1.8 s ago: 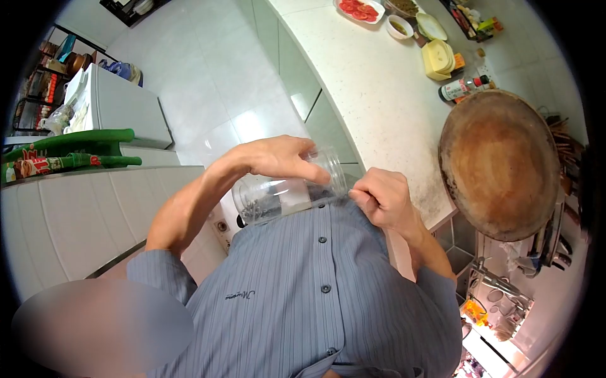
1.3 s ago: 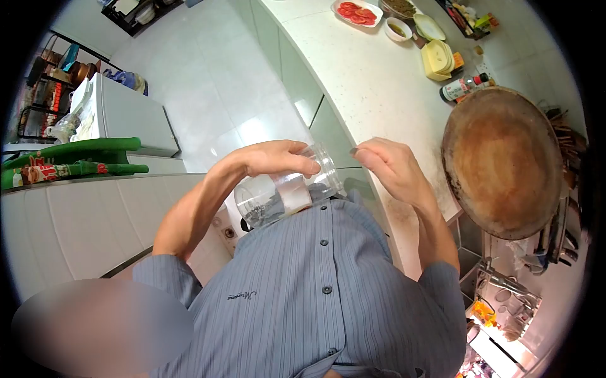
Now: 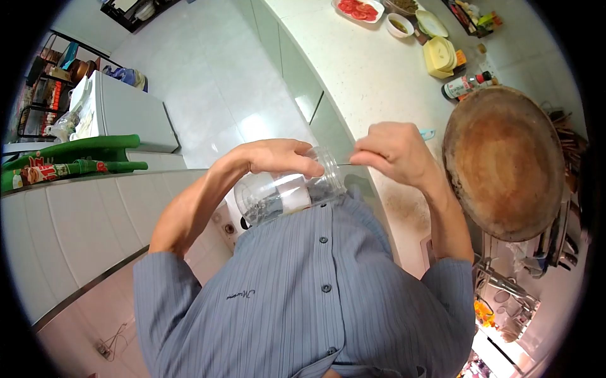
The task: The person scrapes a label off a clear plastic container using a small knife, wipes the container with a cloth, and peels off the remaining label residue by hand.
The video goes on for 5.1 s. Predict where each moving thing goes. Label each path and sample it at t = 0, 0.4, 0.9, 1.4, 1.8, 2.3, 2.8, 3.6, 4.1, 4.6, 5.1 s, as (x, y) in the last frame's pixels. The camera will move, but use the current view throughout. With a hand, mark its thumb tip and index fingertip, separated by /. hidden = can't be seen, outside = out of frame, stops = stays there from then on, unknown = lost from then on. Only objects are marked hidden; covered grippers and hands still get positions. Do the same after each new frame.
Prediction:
clear plastic jar with red label: (289, 189) (289, 187) (289, 181) (291, 180) (291, 174) (294, 172) (297, 176) (296, 180) (295, 181) (296, 184) (295, 187)
small knife with light blue handle: (383, 150) (385, 157) (376, 165) (368, 170) (407, 166) (371, 175) (385, 145) (390, 153) (386, 142) (382, 143) (380, 150)
left hand: (315, 175)/(307, 168) (312, 173)/(305, 162) (313, 160)/(312, 162) (316, 155)/(313, 161) (311, 149)/(316, 158) (319, 143)/(317, 136) (318, 169)/(320, 141) (316, 170)/(321, 147) (313, 174)/(321, 149) (312, 177)/(321, 150) (312, 181)/(319, 150)
right hand: (354, 162)/(364, 155) (356, 187)/(365, 176) (348, 170)/(353, 153) (346, 156)/(353, 155) (390, 152)/(391, 148) (370, 152)/(355, 157) (357, 149)/(357, 142) (363, 165)/(361, 159) (361, 158)/(360, 149) (354, 156)/(353, 150) (354, 157)/(350, 151)

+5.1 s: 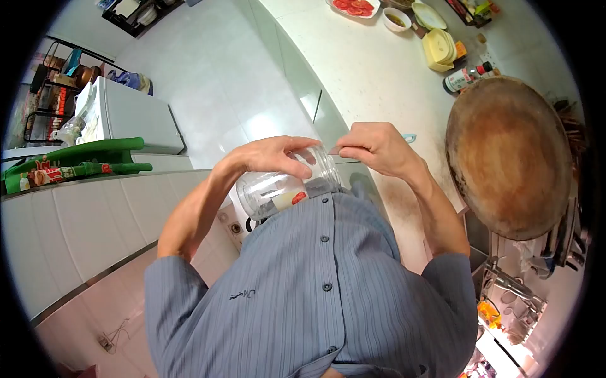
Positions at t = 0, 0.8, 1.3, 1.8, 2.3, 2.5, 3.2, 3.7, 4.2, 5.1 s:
clear plastic jar with red label: (288, 184) (286, 184) (283, 184) (282, 182) (275, 178) (274, 177) (267, 174) (271, 169) (275, 160) (274, 167)
small knife with light blue handle: (371, 145) (379, 162) (370, 161) (360, 160) hidden hidden hidden hidden hidden hidden
left hand: (303, 178)/(313, 148) (300, 178)/(310, 149) (300, 170)/(304, 150) (301, 167)/(294, 147) (287, 157)/(294, 143) (282, 153)/(298, 143) (294, 178)/(276, 127) (293, 167)/(274, 120) (289, 152)/(273, 109) (298, 163)/(275, 118)
right hand: (344, 153)/(340, 146) (349, 178)/(345, 170) (325, 168)/(326, 156) (334, 157)/(335, 158) (358, 160)/(360, 158) (334, 152)/(335, 151) (311, 150)/(314, 151) (314, 148)/(319, 149) (341, 126)/(341, 125) (320, 139)/(316, 137)

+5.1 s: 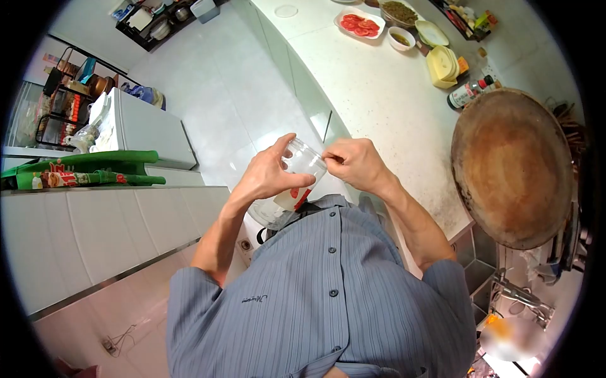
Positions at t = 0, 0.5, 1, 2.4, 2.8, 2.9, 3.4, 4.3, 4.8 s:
clear plastic jar with red label: (288, 184) (288, 182) (290, 175) (278, 188) (276, 189) (277, 189) (271, 190) (268, 186) (263, 187)
small knife with light blue handle: hidden hidden hidden (323, 135) (323, 141) (327, 146) (326, 157) (325, 158) (324, 163)
left hand: (310, 181)/(288, 138) (308, 178)/(288, 135) (295, 158)/(292, 123) (287, 177)/(281, 137) (289, 179)/(276, 139) (286, 179)/(275, 140) (281, 179)/(273, 141) (267, 171)/(279, 141) (242, 167)/(288, 143)
right hand: (331, 159)/(327, 156) (330, 157)/(330, 154) (356, 138)/(355, 140) (301, 144)/(308, 156) (305, 155)/(300, 160) (307, 159)/(300, 163) (305, 160)/(298, 163) (305, 160)/(296, 162) (298, 161)/(295, 155)

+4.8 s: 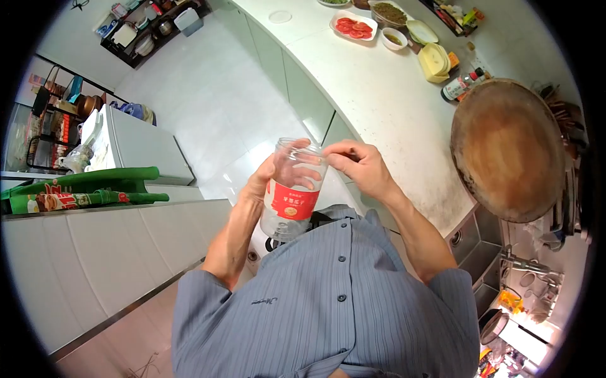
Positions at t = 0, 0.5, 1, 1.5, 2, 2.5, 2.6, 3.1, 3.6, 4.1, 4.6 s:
clear plastic jar with red label: (294, 190) (277, 188) (319, 189) (355, 213) (398, 232) (397, 235) (392, 231) (379, 218) (370, 212) (363, 214) (364, 217)
small knife with light blue handle: (355, 161) (360, 184) (377, 161) (410, 176) (456, 208) (448, 211) (446, 211) (435, 201) (423, 197) (421, 188) (424, 179)
left hand: (276, 170)/(311, 144) (238, 164)/(302, 142) (292, 155)/(319, 136) (332, 187)/(363, 163) (400, 228)/(407, 181) (415, 214)/(408, 192) (412, 210)/(404, 190) (398, 189)/(394, 183) (388, 177)/(387, 180) (368, 182)/(373, 176) (361, 210)/(371, 174)
right hand: (331, 161)/(325, 155) (347, 176)/(343, 178) (355, 165)/(352, 151) (388, 185)/(383, 163) (440, 216)/(435, 210) (441, 219)/(440, 217) (439, 214)/(440, 212) (432, 203)/(433, 203) (422, 199)/(427, 197) (413, 193)/(416, 191) (411, 183)/(405, 186)

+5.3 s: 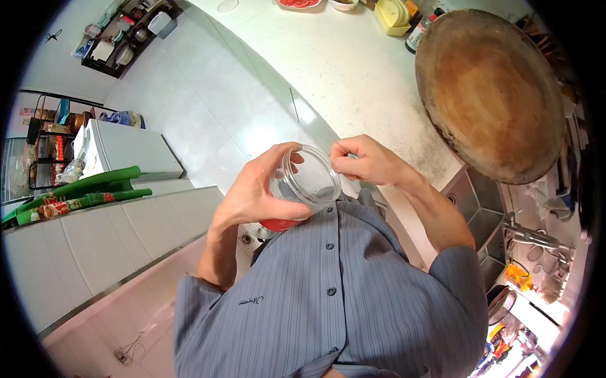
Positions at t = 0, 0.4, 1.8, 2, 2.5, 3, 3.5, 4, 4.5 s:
clear plastic jar with red label: (298, 187) (295, 190) (291, 175) (288, 173) (329, 193) (371, 186) (402, 183) (410, 207) (422, 223)
small knife with light blue handle: (353, 157) (358, 159) (379, 161) (379, 175) (391, 205) (423, 168) (417, 236) (526, 245) hidden
left hand: (302, 212)/(299, 147) (291, 218)/(295, 150) (281, 172)/(282, 119) (236, 170)/(278, 108) (260, 175)/(326, 124) (369, 180)/(373, 130) (386, 205)/(414, 135) (422, 183)/(425, 159) (422, 182)/(435, 200)
right hand: (336, 167)/(342, 174) (337, 162)/(333, 166) (363, 157)/(354, 154) (364, 168)/(361, 175) (386, 199)/(383, 205) (404, 177)/(401, 160) (420, 226)/(401, 222) (517, 249)/(525, 239) unknown

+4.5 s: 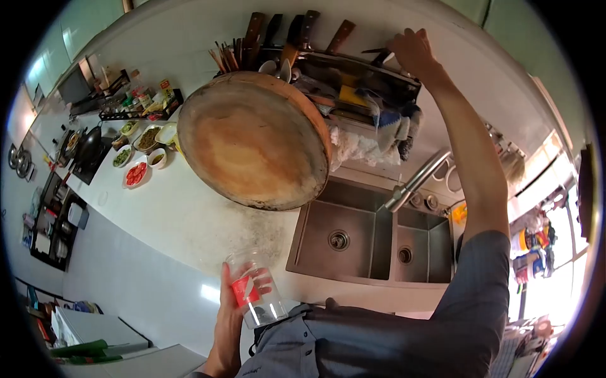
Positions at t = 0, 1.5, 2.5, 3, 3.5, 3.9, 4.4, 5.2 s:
clear plastic jar with red label: (254, 288) (263, 296) (270, 291) (245, 286) (238, 287) (242, 278) (234, 253) (229, 258)
small knife with light blue handle: (388, 50) (360, 49) hidden hidden hidden hidden hidden hidden
blue and gray cloth: (388, 128) (386, 125) (286, 228) (249, 252) (253, 244) (251, 239) (264, 222) (245, 226)
left hand: (222, 263)/(254, 265) (227, 269)/(262, 269) (266, 266)/(272, 255) (263, 307)/(220, 262) (211, 298)/(256, 265) (243, 297)/(233, 257) (255, 287)/(215, 256) (203, 257)/(226, 254)
right hand: (399, 51)/(393, 48) (390, 112)/(396, 107) (275, 259)/(272, 255) (239, 247)/(247, 254) (241, 236)/(243, 248) (239, 230)/(245, 237) (240, 210)/(249, 218) (238, 218)/(244, 227)

